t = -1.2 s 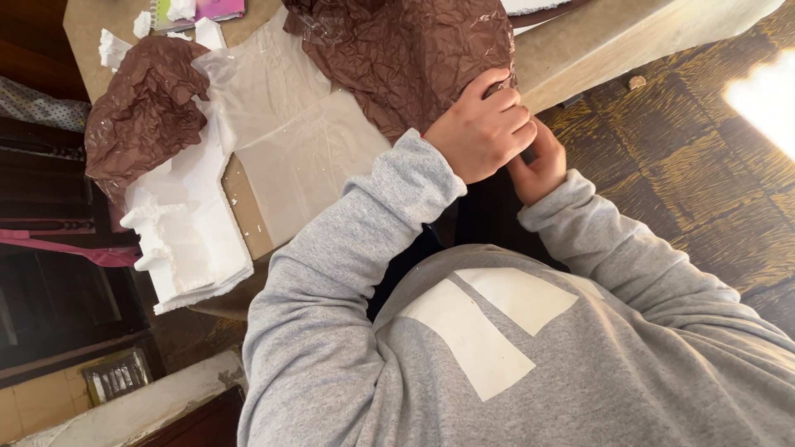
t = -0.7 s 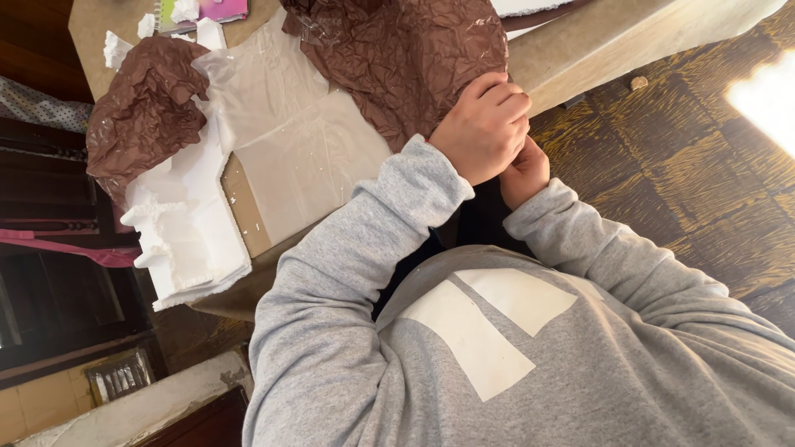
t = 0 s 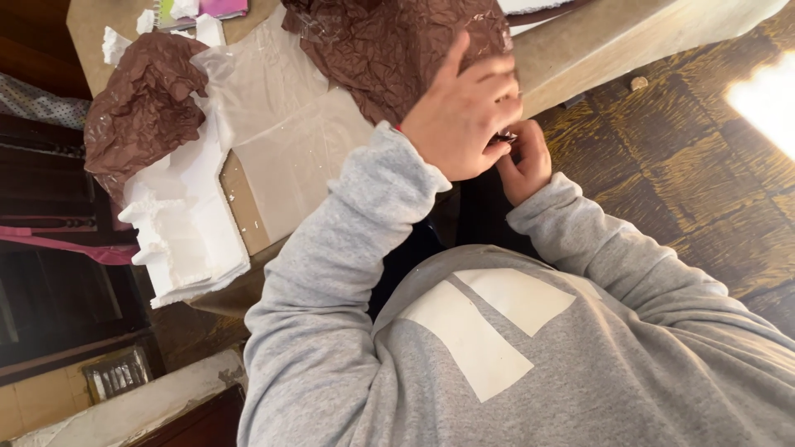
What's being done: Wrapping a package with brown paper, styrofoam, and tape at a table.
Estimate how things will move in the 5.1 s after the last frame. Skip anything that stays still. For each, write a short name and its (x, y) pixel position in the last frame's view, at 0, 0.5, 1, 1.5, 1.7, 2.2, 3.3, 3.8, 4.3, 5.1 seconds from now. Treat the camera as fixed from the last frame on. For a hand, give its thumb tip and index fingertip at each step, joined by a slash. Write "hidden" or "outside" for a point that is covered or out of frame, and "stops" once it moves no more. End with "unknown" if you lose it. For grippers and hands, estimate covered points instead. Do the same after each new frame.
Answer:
large package wrapped in crumpled brown paper: (407, 50) (414, 52) (411, 55) (412, 59) (403, 62) (414, 95) (411, 95) (418, 82) (439, 81) (454, 79)
left hand: (509, 146)/(514, 113) (499, 152)/(513, 124) (505, 142)/(511, 122) (511, 137)/(516, 121) (508, 139)/(522, 106) (456, 177)/(416, 123) (452, 177)/(418, 123) (450, 176)/(415, 122) (462, 171)/(410, 119) (463, 171)/(410, 120)
right hand: (499, 147)/(502, 133) (511, 132)/(515, 130) (501, 136)/(516, 120) (475, 151)/(500, 111) (474, 145)/(499, 99) (482, 157)/(504, 131) (501, 131)/(518, 125) (492, 129)/(505, 114) (502, 152)/(509, 141) (498, 138)/(508, 135)

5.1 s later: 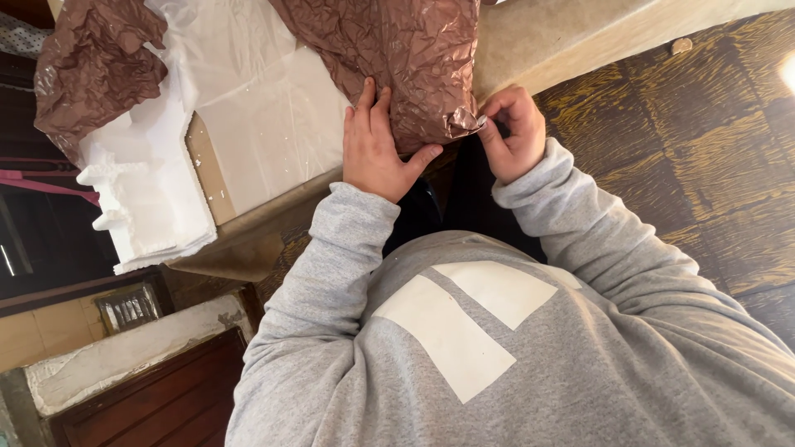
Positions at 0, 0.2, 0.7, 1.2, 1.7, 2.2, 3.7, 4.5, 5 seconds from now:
large package wrapped in crumpled brown paper: (397, 52) (400, 51) (399, 42) (395, 37) (394, 19) outside stops
blue-handled scissors: hidden hidden hidden hidden hidden outside outside outside (450, 19)
tape roll with red and white print: hidden hidden hidden hidden hidden outside outside (456, 40) (466, 54)
left hand: (439, 150)/(381, 89) (439, 148)/(383, 88) (440, 151)/(384, 90) (438, 148)/(383, 89) (440, 147)/(384, 90) (426, 100)/(356, 8) outside (455, 81)/(461, 16) (466, 96)/(464, 11)
right hand: (481, 116)/(492, 113) (479, 113)/(477, 122) (483, 88)/(466, 104) (474, 54)/(447, 81) (500, 21)/(499, 23) outside outside (521, 78)/outside (517, 60)/outside

